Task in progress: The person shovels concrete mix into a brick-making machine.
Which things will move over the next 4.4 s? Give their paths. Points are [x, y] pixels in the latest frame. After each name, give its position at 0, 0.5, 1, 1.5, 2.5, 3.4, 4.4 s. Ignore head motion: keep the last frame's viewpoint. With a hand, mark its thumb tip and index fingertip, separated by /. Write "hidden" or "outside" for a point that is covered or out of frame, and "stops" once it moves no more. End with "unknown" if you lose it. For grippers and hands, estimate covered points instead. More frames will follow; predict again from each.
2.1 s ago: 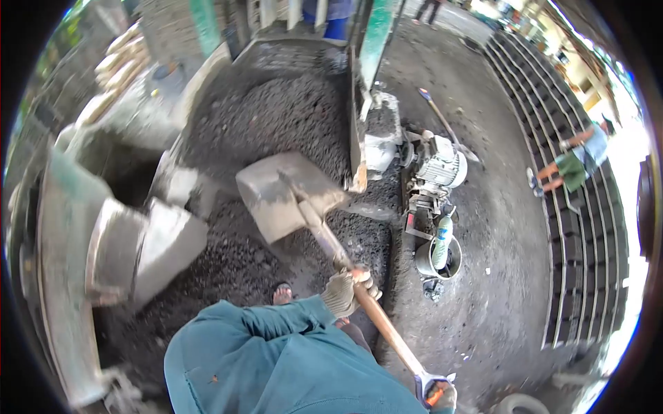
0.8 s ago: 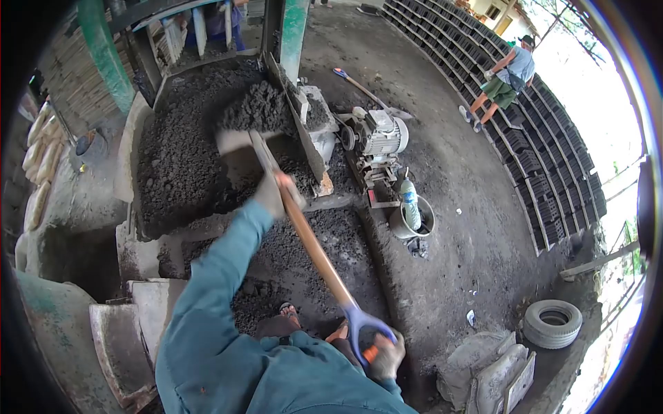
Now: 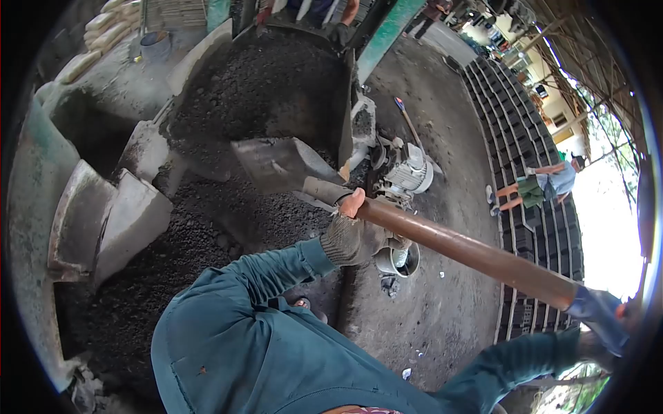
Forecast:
wooden shovel with blue D-grip: [388, 215] [329, 90] [317, 149] [307, 332] outside outside outside
left hand: [352, 186]/[392, 204] [276, 77]/[300, 86] [314, 117]/[313, 126] [261, 329]/[268, 332] unknown

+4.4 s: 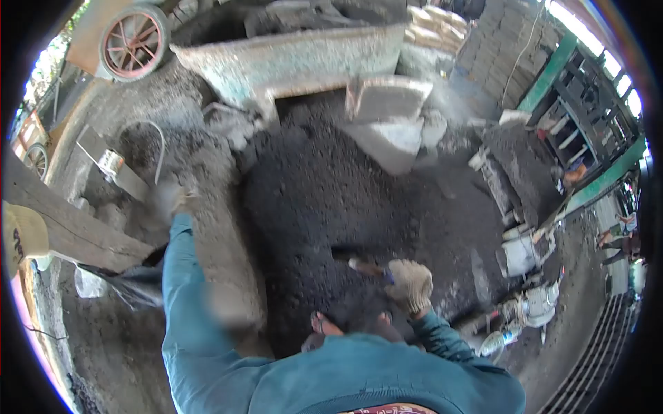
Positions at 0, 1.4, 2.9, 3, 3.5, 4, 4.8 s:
wooden shovel with blue D-grip: [368, 268] [453, 270] [318, 358] [308, 354] [301, 352] [312, 378] [318, 369]
left hand: [197, 198]/[191, 196] [452, 288]/[453, 290] outside outside [327, 413]/[328, 412] outside outside
right hand: [392, 280]/[396, 275] [441, 258]/[441, 258] [318, 362]/[318, 357] [308, 352]/[307, 348] [309, 356]/[305, 349] [320, 381]/[320, 378] [316, 360]/[317, 362]

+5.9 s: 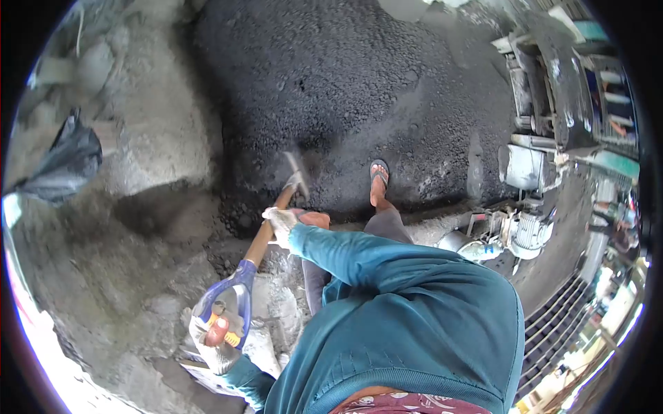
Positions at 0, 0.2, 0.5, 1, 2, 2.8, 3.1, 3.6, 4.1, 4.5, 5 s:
wooden shovel with blue D-grip: [267, 230] [355, 163] [420, 117] [449, 142] [261, 181] [393, 66] outside outside [272, 197] [310, 108] [399, 59]
left hand: [222, 319]/[219, 302] [301, 250]/[290, 236] [397, 154]/[393, 154] [484, 198]/[458, 193] [232, 266]/[241, 266] [259, 146]/[278, 153] outside outside/[356, 9] [233, 285]/[240, 284] [260, 205]/[269, 204] [261, 131]/[285, 143]
right hand: [267, 211]/[269, 212] [347, 151]/[350, 150] [411, 104]/[413, 105] [432, 122]/[430, 126] [252, 182]/[253, 184] [415, 27]/[418, 32] outside outside [258, 199]/[261, 199] [305, 87]/[307, 89] [404, 36]/[407, 39]

